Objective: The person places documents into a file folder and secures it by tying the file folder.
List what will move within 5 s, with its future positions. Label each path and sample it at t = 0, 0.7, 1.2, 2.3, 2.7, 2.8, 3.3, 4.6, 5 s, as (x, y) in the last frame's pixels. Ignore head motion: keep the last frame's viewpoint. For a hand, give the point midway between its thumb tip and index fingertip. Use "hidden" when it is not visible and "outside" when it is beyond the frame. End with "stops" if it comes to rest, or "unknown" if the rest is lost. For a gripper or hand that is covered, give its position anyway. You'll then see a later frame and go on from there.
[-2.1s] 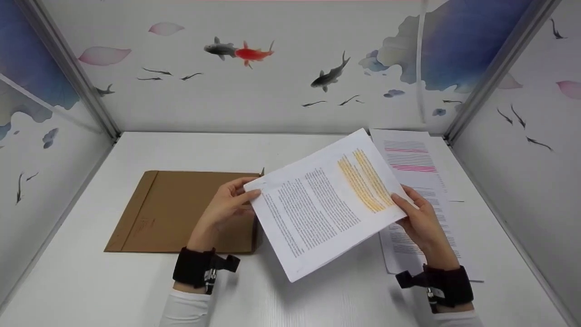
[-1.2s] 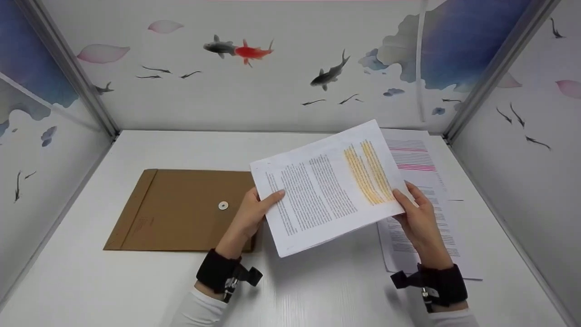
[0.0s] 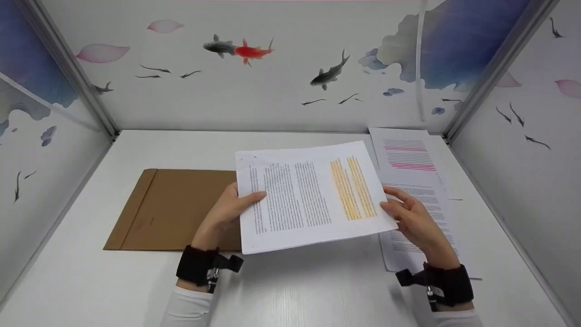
yellow-highlighted paper stack: (313, 194) (311, 208) (312, 213) (313, 202) (319, 201) (320, 202) (323, 205) (316, 210) (310, 211)
left hand: (272, 189) (272, 197) (273, 200) (251, 201) (257, 210) (259, 212) (261, 219) (253, 217) (253, 214)
right hand: (382, 195) (373, 201) (360, 211) (355, 201) (359, 200) (360, 200) (363, 204) (354, 214) (347, 215)

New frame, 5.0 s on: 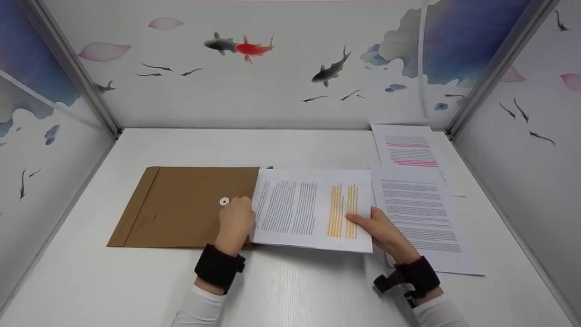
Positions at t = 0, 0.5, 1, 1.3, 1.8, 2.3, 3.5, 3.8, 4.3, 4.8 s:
yellow-highlighted paper stack: (311, 208) (311, 210) (310, 212) (310, 210) (306, 205) (297, 204) (269, 205) (266, 204) stops
right hand: (349, 212) (346, 214) (346, 217) (345, 215) (342, 208) (332, 206) (306, 202) (302, 203) (297, 202) (291, 203)

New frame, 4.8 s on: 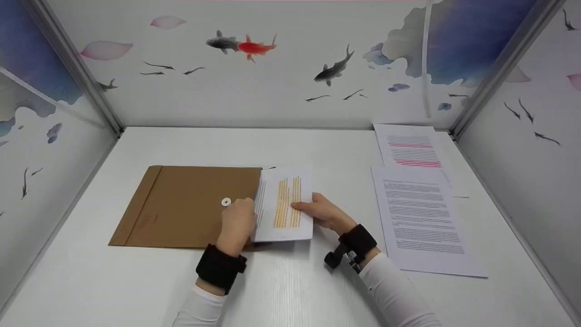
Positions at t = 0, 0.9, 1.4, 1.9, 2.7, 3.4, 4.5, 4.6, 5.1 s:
right hand: (293, 203) (287, 201) (294, 201) (304, 203) (299, 201) (287, 200) (282, 205) (282, 206) (283, 210)

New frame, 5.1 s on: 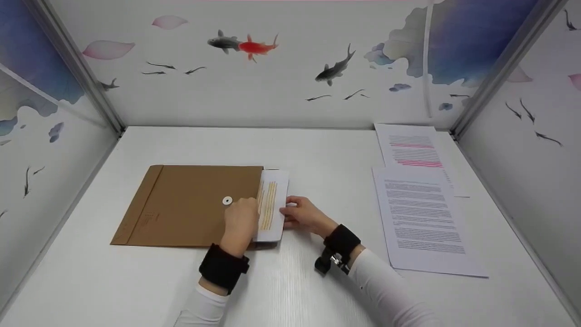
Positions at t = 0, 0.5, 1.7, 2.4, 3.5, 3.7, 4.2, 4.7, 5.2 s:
yellow-highlighted paper stack: (268, 205) (267, 205) (261, 199) (258, 197) hidden hidden hidden hidden hidden
right hand: (285, 210) (282, 208) (263, 205) (259, 205) (254, 206) (254, 206) (255, 206) (265, 207) (284, 209)

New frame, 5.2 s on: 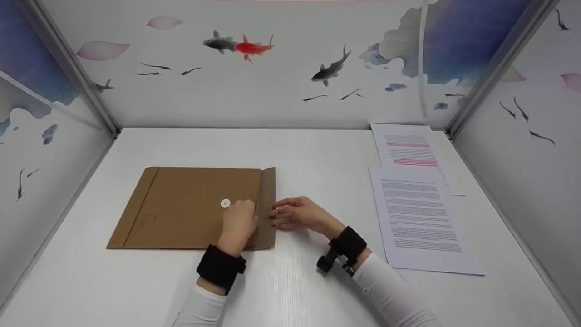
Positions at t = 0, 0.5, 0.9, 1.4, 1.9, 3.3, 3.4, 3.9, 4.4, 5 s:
plain printed paper stack: (419, 215) (419, 215) (419, 215) (419, 215) (419, 215) (408, 213) (404, 213) (390, 212) (377, 213) (376, 214)
left hand: (258, 216) (260, 221) (261, 225) (279, 222) (305, 234) (335, 249) (336, 248) (342, 246) stops
right hand: (281, 209) (324, 205) (370, 206) (423, 206) (451, 211) (449, 208) (446, 208) (431, 208) (418, 207) (419, 206)

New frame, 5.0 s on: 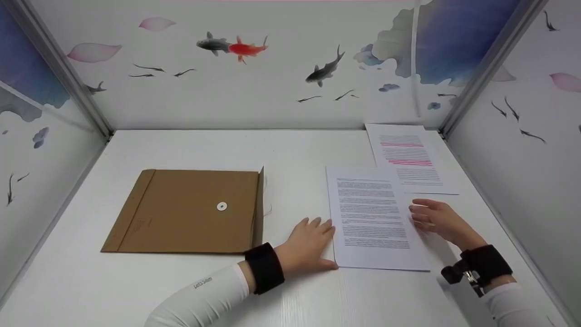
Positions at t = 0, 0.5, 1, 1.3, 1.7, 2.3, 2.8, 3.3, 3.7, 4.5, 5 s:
plain printed paper stack: (371, 213) (372, 213) (373, 214) (374, 213) (373, 212) (375, 209) (377, 204) (377, 201) (374, 198) (369, 196) (358, 194)
left hand: (339, 247) (339, 247) (339, 247) (339, 247) (339, 247) (339, 247) (336, 245) (336, 239) (335, 229) (329, 213) (318, 203)
right hand: (413, 206) (414, 205) (408, 207) (403, 211) (402, 209) (406, 204) (409, 203) (409, 201) (408, 200) (402, 199) (392, 196)

